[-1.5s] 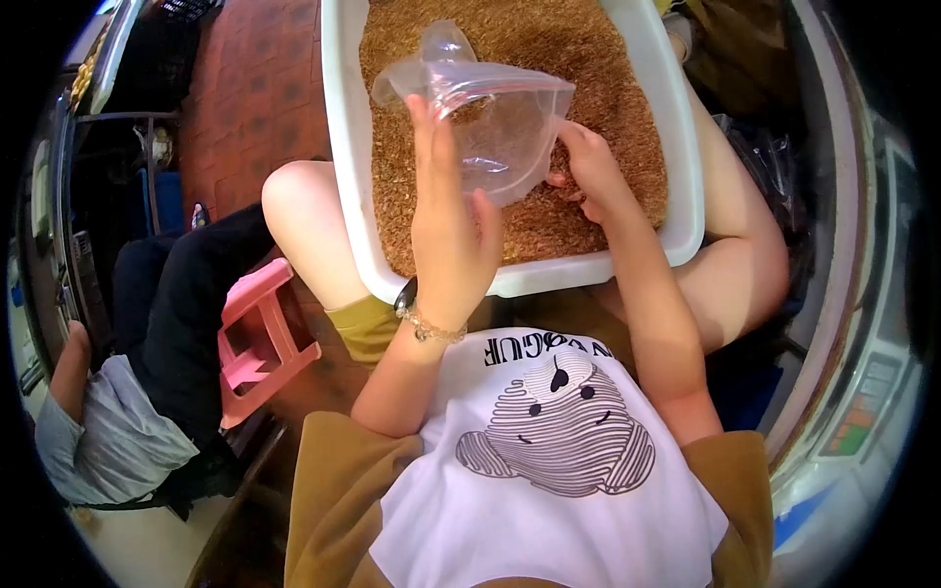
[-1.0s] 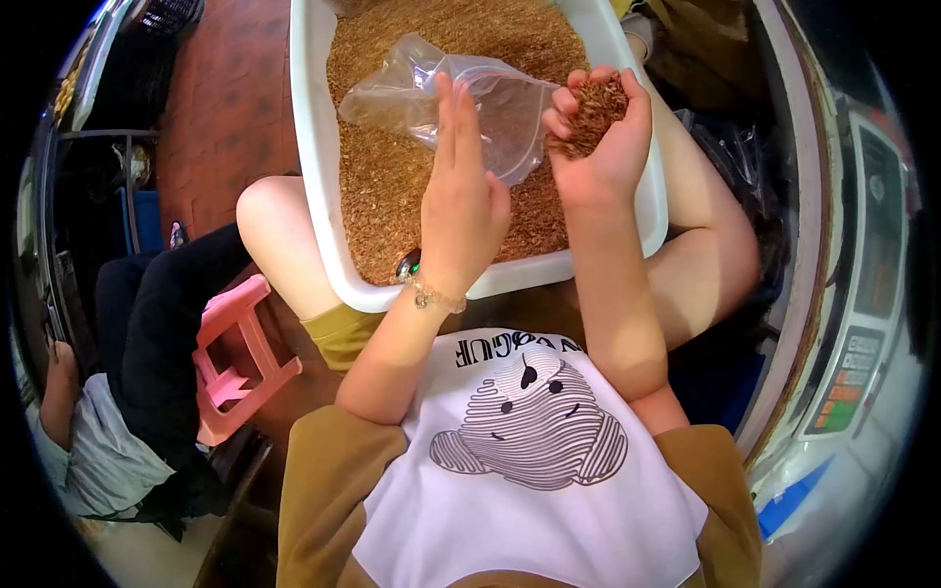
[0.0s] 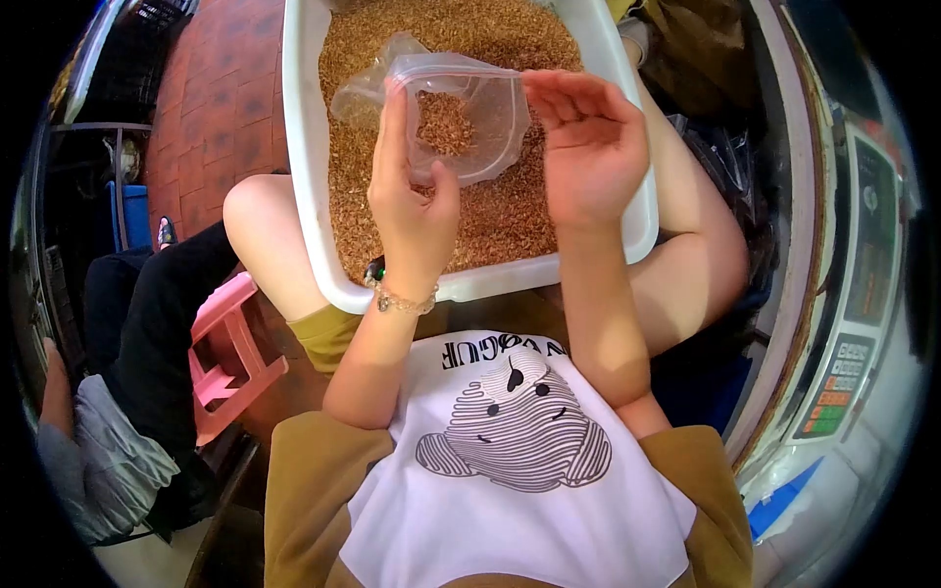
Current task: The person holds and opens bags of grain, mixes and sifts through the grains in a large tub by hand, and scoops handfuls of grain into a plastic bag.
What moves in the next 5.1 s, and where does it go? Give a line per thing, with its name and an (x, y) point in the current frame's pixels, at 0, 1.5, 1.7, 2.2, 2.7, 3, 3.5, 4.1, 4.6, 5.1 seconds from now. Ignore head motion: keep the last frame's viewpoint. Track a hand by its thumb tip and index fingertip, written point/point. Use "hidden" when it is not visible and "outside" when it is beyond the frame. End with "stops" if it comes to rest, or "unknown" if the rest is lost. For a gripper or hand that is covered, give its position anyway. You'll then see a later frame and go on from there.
clear plastic zip bag: (441, 112) (406, 69) (407, 73) (404, 83) (362, 83) (370, 78) (386, 84) (415, 84) (401, 98) (400, 98)
left hand: (435, 162)/(395, 85) (418, 111)/(383, 14) (432, 114)/(395, 20) (430, 127)/(382, 36) (354, 139)/(291, 73) (362, 134)/(302, 67) (383, 142)/(318, 67) (435, 122)/(379, 42) (428, 134)/(369, 54) (428, 142)/(374, 54)
right hand: (612, 91)/(561, 74) outside outside outside/(421, 10) (559, 38)/(537, 43) (518, 74)/(503, 79) (536, 32)/(501, 19) outside outside outside

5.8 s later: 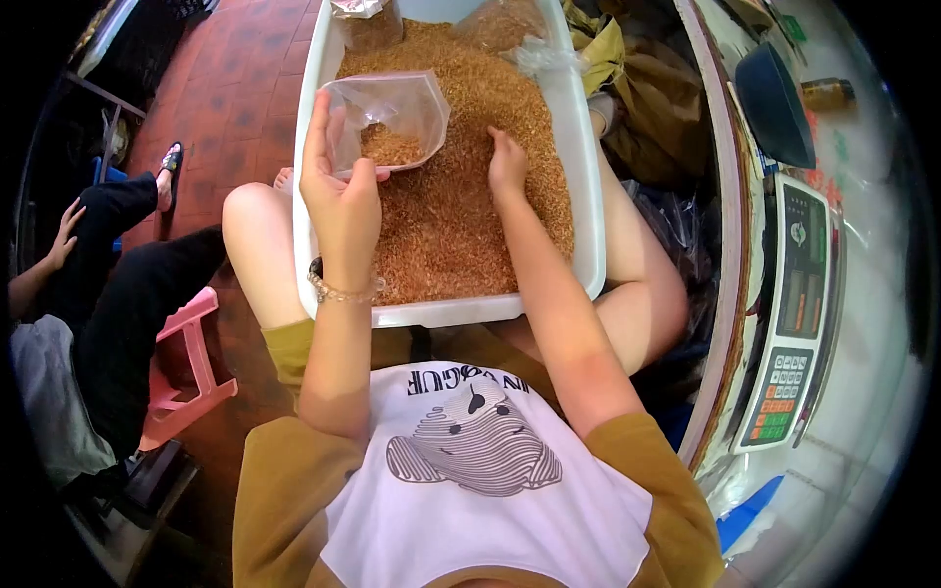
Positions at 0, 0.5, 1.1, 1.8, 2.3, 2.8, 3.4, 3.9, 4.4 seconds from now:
clear plastic zip bag: (385, 123) (405, 121) (410, 116) (410, 116) (412, 117) (409, 122) stops
left hand: (364, 161)/(326, 93) (380, 166)/(355, 83) (420, 155)/(398, 75) (416, 150)/(391, 72) (399, 157)/(375, 79) (404, 160)/(379, 85) (419, 158)/(399, 85) (415, 157)/(388, 87) (398, 158)/(372, 89)
right hand: (500, 129)/(489, 129) (481, 140)/(451, 138) (546, 48)/(516, 37) (519, 58)/(481, 63) (476, 143)/(472, 156) (521, 114)/(495, 97) (528, 42)/(500, 46) (530, 81)/(508, 87) (469, 138)/(445, 142)

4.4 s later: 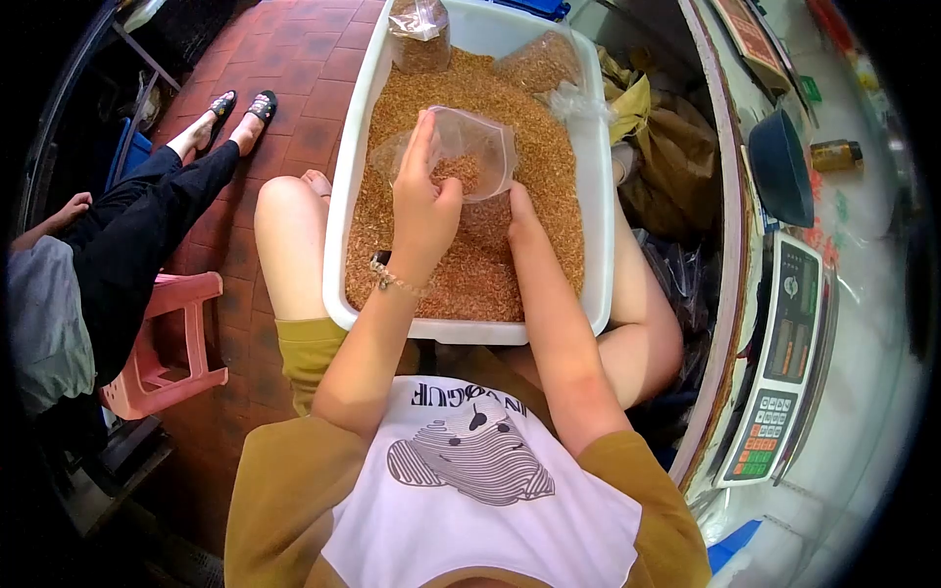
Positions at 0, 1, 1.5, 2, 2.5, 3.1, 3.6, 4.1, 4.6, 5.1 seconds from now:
clear plastic zip bag: (456, 154) (447, 162) (462, 159) (486, 77) (461, 141) (470, 142) (481, 149) stops
left hand: (442, 180)/(429, 112) (448, 195)/(428, 127) (455, 184)/(441, 111) (454, 62)/(441, 10) (428, 186)/(419, 107) (441, 188)/(437, 112) (480, 196)/(477, 109) (481, 201)/(475, 116) (462, 189)/(448, 107) (459, 186)/(442, 109)
right hand: (500, 171)/(476, 172) (538, 76)/(501, 78) (559, 137)/(542, 136) (547, 171)/(534, 169) (508, 123)/(506, 116) (526, 163)/(508, 156) (620, 115)/(602, 102) (562, 95)/(531, 100) (570, 167)/(553, 162) (481, 183)/(454, 178)

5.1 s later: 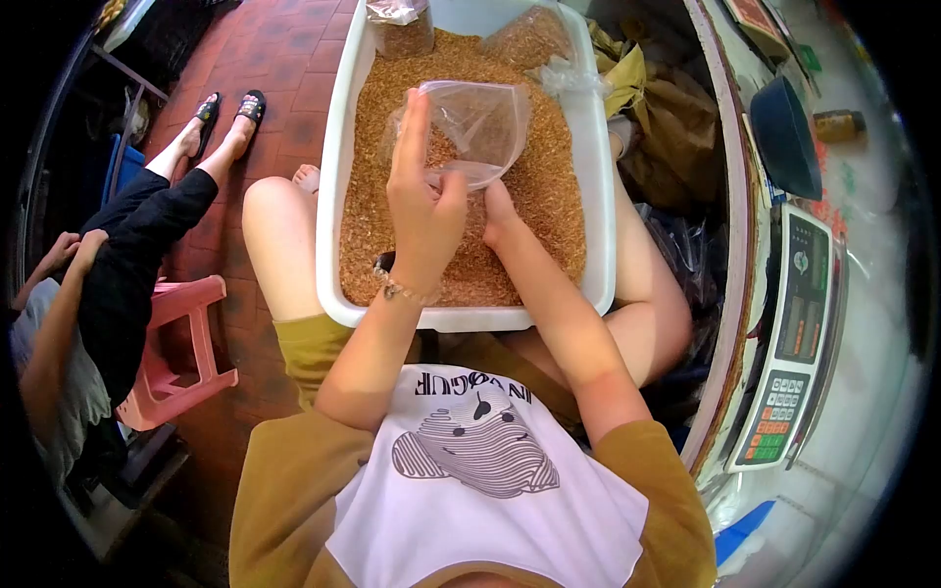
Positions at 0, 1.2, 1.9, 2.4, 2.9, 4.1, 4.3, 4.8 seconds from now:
clear plastic zip bag: (463, 134) (453, 136) (463, 137) (464, 140) (457, 145) stops
left hand: (444, 171)/(419, 93) (456, 179)/(445, 97) (443, 174)/(423, 94) (439, 179)/(420, 101) (438, 192)/(418, 108) (439, 193)/(426, 112) (435, 187)/(424, 108) (437, 190)/(408, 112)
right hand: (472, 166)/(444, 163) (540, 61)/(504, 59) (498, 156)/(501, 155) (511, 148)/(491, 148) (589, 87)/(568, 80) (494, 169)/(497, 171) (493, 169)/(479, 176) (546, 139)/(524, 130)

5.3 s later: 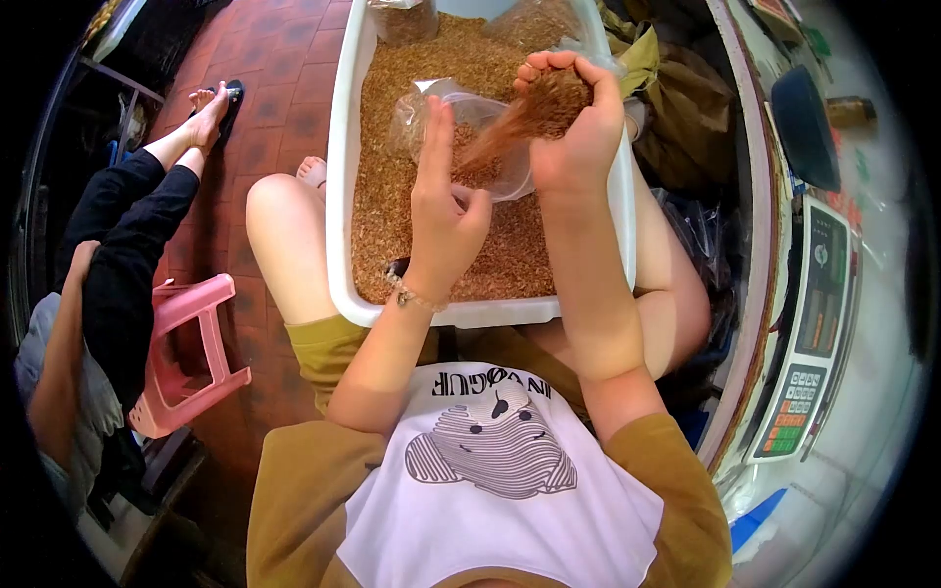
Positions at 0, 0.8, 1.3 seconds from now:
right hand: (585, 62)/(554, 57) (563, 143)/(549, 151) (502, 162)/(484, 170)

